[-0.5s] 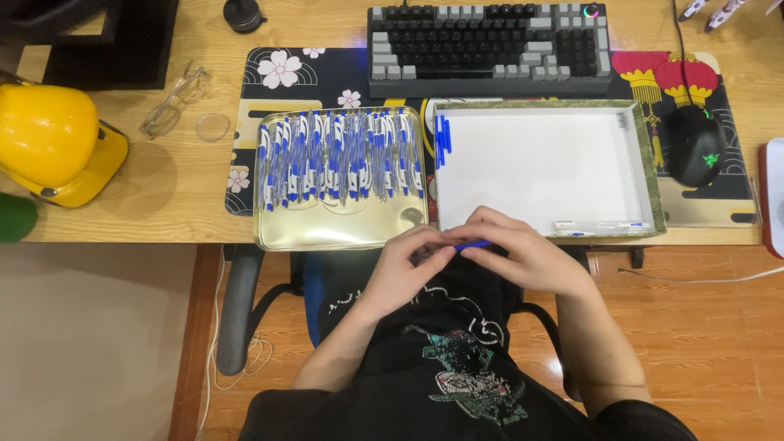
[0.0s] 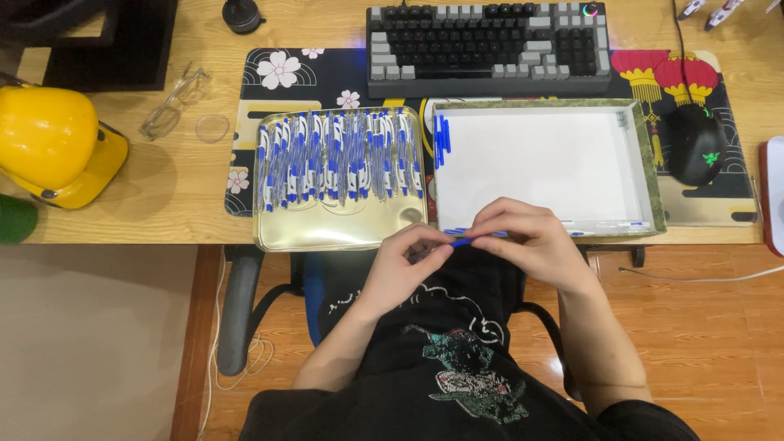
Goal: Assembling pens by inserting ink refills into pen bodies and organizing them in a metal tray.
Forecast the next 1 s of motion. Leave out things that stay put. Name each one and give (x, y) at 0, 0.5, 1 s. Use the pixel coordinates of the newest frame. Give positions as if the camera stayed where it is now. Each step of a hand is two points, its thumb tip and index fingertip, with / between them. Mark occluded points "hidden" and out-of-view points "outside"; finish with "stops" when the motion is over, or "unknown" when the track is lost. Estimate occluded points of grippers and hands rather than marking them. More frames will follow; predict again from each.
blue and white pen: (454, 244) (450, 246) (451, 260)
right hand: (475, 245)/(468, 236) (456, 253)/(456, 248) (468, 259)/(462, 251)

